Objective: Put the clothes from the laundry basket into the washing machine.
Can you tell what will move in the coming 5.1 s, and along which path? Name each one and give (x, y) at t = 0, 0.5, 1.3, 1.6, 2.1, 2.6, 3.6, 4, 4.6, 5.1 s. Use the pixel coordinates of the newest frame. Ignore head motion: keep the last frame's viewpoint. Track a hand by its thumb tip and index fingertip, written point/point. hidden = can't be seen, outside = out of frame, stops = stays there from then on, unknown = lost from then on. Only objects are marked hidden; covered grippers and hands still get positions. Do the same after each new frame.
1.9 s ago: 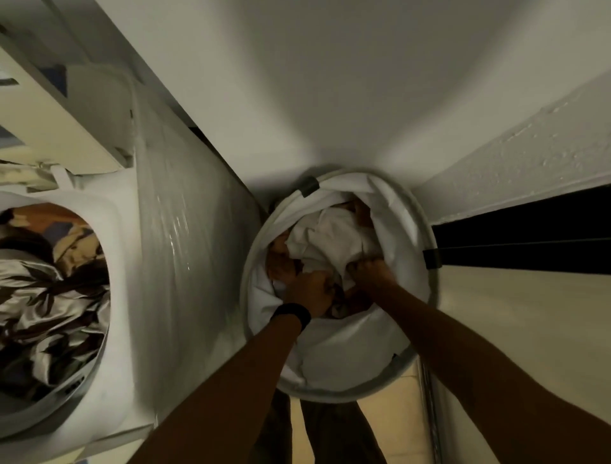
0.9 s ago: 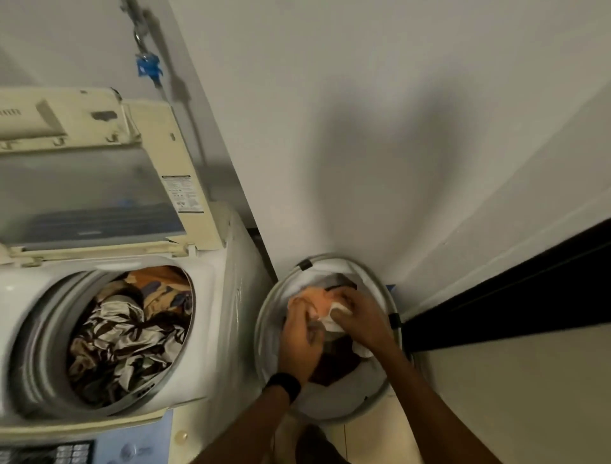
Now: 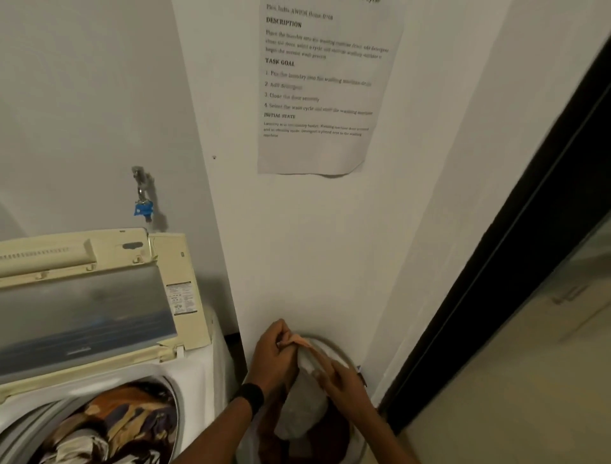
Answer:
orange cloth with white lining: (305, 402) (311, 373) (303, 392) (305, 405) (293, 421) (291, 424) (289, 422) (297, 419) (290, 425) (293, 430)
left hand: (291, 343)/(285, 347) (310, 322)/(309, 324) (288, 317)/(300, 328) (299, 318)/(301, 334) (288, 308)/(292, 327) (290, 307)/(295, 325) (282, 305)/(288, 324) (290, 309)/(304, 311) (286, 296)/(290, 298) (315, 327)/(306, 310)
right hand: (313, 372)/(318, 368) (316, 320)/(323, 336) (329, 362)/(325, 362) (316, 329)/(311, 341) (300, 361)/(296, 358) (311, 388)/(313, 381) (309, 387)/(309, 388) (299, 325)/(293, 327) (307, 381)/(305, 369) (301, 316)/(307, 323)

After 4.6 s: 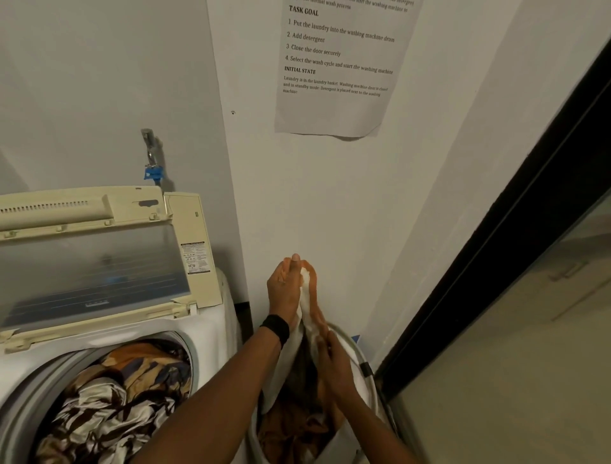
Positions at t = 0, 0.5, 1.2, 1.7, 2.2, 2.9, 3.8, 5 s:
orange cloth with white lining: (301, 373) (305, 376) (309, 367) (298, 372) (306, 365) (302, 360) (303, 361) (300, 355)
left hand: (299, 256)/(301, 259) (328, 283)/(317, 271) (304, 267)/(299, 271) (303, 273)/(303, 276) (290, 258)/(290, 265) (294, 263)/(289, 253) (297, 268)/(288, 261) (281, 266)/(273, 259)
right hand: (316, 336)/(314, 326) (313, 275)/(318, 282) (331, 294)/(328, 294) (307, 316)/(314, 310) (336, 297)/(335, 291) (321, 336)/(322, 331) (304, 310)/(308, 293) (325, 332)/(327, 334)

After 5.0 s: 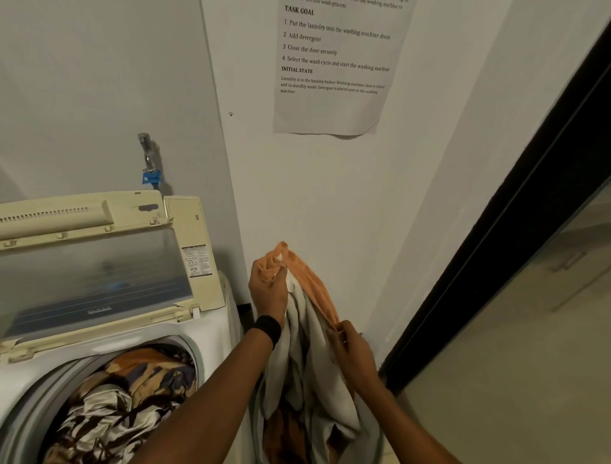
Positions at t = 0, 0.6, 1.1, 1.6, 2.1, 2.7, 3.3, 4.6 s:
orange cloth with white lining: (305, 354) (311, 357) (319, 348) (312, 351) (312, 351) (304, 348) (314, 352) (315, 343)
left hand: (283, 266)/(275, 259) (308, 272)/(293, 261) (291, 265)/(285, 259) (302, 270)/(296, 261) (289, 266)/(283, 258) (287, 267)/(276, 258) (319, 274)/(301, 258) (305, 261)/(295, 256)
right hand: (329, 331)/(331, 332) (302, 304)/(293, 284) (330, 276)/(332, 287) (314, 268)/(320, 280) (328, 299)/(326, 302) (297, 324)/(300, 298) (318, 269)/(324, 283) (311, 274)/(322, 244)

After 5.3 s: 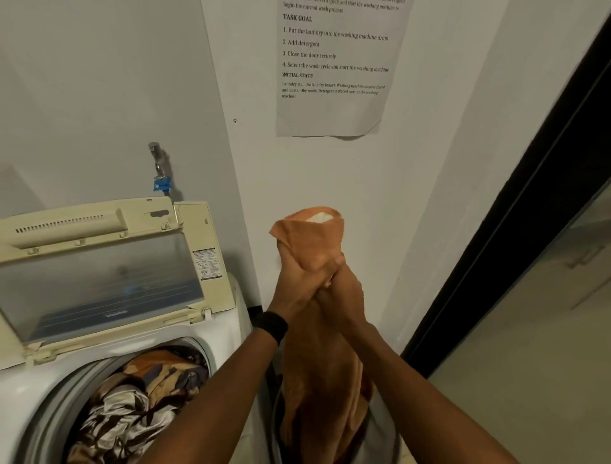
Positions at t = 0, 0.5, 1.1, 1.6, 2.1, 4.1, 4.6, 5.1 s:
orange cloth with white lining: (316, 329) (311, 322) (325, 327) (318, 317) (321, 299) (322, 270) (321, 253) (328, 259)

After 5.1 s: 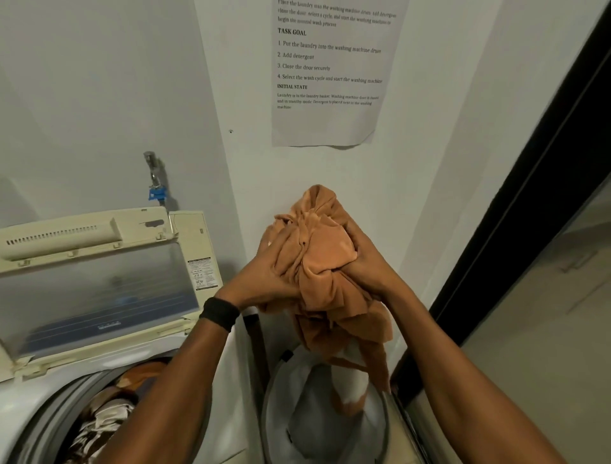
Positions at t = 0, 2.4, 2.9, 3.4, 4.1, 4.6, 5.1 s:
orange cloth with white lining: (325, 268) (72, 372) (102, 405) (115, 421) (134, 436) (129, 430) (136, 422)
left hand: (314, 293)/(297, 217) (46, 414)/outside unknown

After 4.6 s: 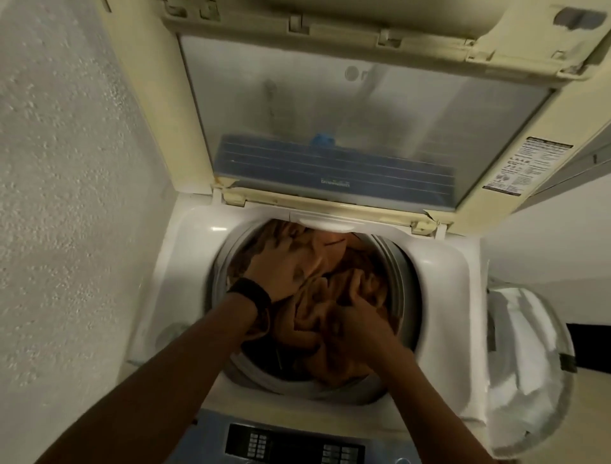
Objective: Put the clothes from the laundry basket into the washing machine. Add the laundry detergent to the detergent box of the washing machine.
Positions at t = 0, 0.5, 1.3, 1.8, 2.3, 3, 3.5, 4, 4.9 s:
orange cloth with white lining: (315, 301) (311, 287) (300, 297) (303, 298) (306, 300) (302, 303) (303, 308) (304, 315) (243, 378)
left hand: (308, 274)/(305, 245) (310, 275)/(290, 235) (311, 312)/(283, 265) unknown
right hand: (325, 335)/(330, 310) (303, 330)/(315, 296) (297, 294)/(296, 240) unknown

